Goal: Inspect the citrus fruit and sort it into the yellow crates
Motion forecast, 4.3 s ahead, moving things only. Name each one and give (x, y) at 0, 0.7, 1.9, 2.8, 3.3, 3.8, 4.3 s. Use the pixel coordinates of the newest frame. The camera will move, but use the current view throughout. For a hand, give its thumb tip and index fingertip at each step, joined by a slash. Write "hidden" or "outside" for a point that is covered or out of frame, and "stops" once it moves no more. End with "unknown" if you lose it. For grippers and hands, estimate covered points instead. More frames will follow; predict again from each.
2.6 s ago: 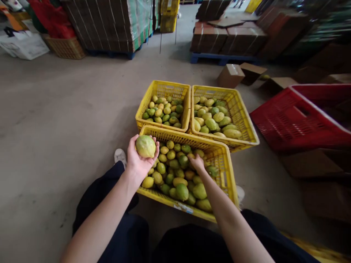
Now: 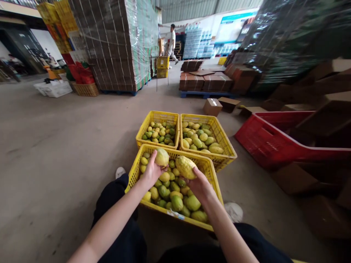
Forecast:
pale green citrus fruit: (162, 158) (172, 164) (170, 162) (172, 160) (168, 162) (169, 163) (163, 161)
left hand: (158, 149)/(165, 154) (177, 168)/(170, 156) (174, 164)/(168, 157) (166, 157)/(166, 154) (166, 155)/(170, 155) (166, 155)/(167, 158) (162, 152)/(166, 155)
right hand: (191, 165)/(185, 164) (181, 171)/(190, 158) (182, 166)/(193, 160) (194, 165)/(193, 158) (189, 164)/(186, 164) (186, 165)/(184, 165) (193, 161)/(186, 162)

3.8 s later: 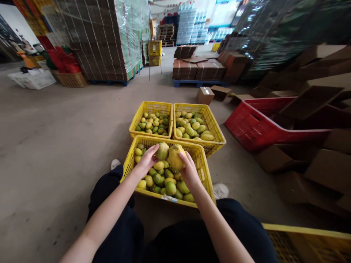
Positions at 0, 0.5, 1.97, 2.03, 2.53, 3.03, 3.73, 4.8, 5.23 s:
pale green citrus fruit: (162, 151) (157, 150) (152, 153) (151, 153) (160, 163) (157, 169) (171, 159) (172, 158) (178, 161)
bumpy yellow citrus fruit: (177, 157) (179, 157) (179, 158) (180, 159) (169, 154) (162, 152) (155, 157) (154, 152) (155, 152)
left hand: (159, 144)/(161, 147) (155, 141)/(159, 144) (149, 142)/(155, 144) (149, 143)/(155, 144) (157, 154)/(162, 147) unknown
right hand: (178, 152)/(177, 153) (186, 148)/(179, 150) (182, 150)/(179, 150) (184, 149)/(179, 151) (168, 156)/(169, 148) (152, 176)/(155, 158) (165, 164)/(171, 149) (176, 151)/(171, 154) (182, 149)/(178, 152)

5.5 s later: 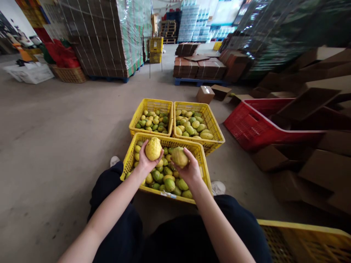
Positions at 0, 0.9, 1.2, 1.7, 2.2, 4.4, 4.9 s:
pale green citrus fruit: (180, 157) (182, 158) (180, 158) (181, 159) (172, 163) hidden hidden
left hand: (148, 141)/(155, 139) (153, 142)/(161, 141) (154, 142)/(162, 140) (154, 141)/(163, 143) (146, 142)/(151, 140) (145, 147)/(152, 148) (147, 174)/(146, 171)
right hand: (182, 147)/(180, 149) (183, 149)/(182, 149) (183, 151)/(178, 149) (183, 150)/(179, 150) (174, 156)/(170, 156) (187, 166)/(187, 169) (165, 180)/(166, 174)

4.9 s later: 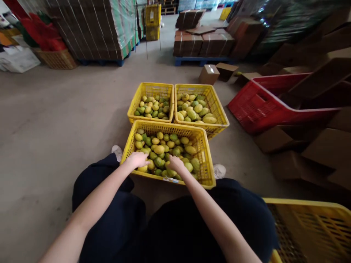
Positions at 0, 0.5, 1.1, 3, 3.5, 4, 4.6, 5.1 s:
round green citrus fruit: hidden hidden (145, 137) (151, 135) (160, 138) (163, 149) (159, 139) (162, 143)
smooth yellow citrus fruit: hidden hidden hidden (168, 137) (175, 138) (179, 148) (175, 141) (175, 145)
left hand: (149, 162)/(147, 159) (137, 155)/(136, 153) (140, 132)/(149, 131) (146, 125)/(149, 127) (151, 128)/(160, 130) (158, 134)/(167, 137) (152, 132)/(159, 132) (156, 137)/(165, 139)
right hand: (167, 166)/(168, 160) (157, 166)/(156, 156) (154, 139)/(154, 127) (164, 151)/(170, 129) (172, 141)/(173, 126) (183, 138)/(177, 137) (177, 135)/(175, 133) (178, 140)/(176, 140)

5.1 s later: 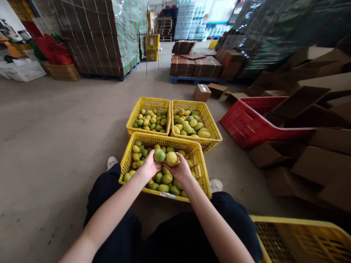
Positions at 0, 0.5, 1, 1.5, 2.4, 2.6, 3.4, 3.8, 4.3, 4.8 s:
round green citrus fruit: (160, 156) (159, 156) (158, 157) (158, 155) (159, 151) (157, 150) (156, 150) (160, 150) (154, 151) (156, 147)
smooth yellow citrus fruit: (172, 159) (172, 162) (173, 162) (173, 158) (177, 160) (177, 160) (179, 155) (178, 156) (177, 157) (174, 154)
left hand: (154, 150)/(162, 152) (154, 144)/(162, 147) (156, 143)/(163, 147) unknown
right hand: (175, 153)/(173, 153) (177, 150)/(170, 152) (177, 151)/(170, 154) (170, 150)/(174, 151) (179, 149)/(178, 152) (180, 150)/(179, 153) (184, 147)/(180, 148) (182, 149)/(176, 149) (179, 149)/(175, 150) (177, 150)/(171, 147)

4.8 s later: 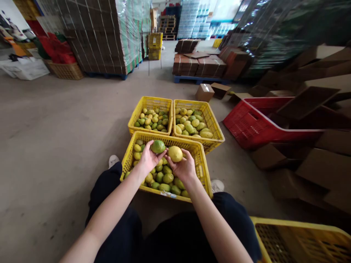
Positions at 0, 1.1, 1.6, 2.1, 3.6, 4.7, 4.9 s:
round green citrus fruit: (158, 147) (160, 142) (161, 140) (165, 142) (160, 145) (158, 149) (154, 150)
smooth yellow citrus fruit: (175, 153) hidden (178, 146) (180, 146) (175, 154) (178, 156) (182, 159)
left hand: (153, 141)/(161, 142) (167, 149)/(160, 135) (160, 143)/(156, 134) (158, 141)/(160, 134) (169, 147)/(160, 137) (153, 136)/(162, 144) (153, 135)/(161, 144)

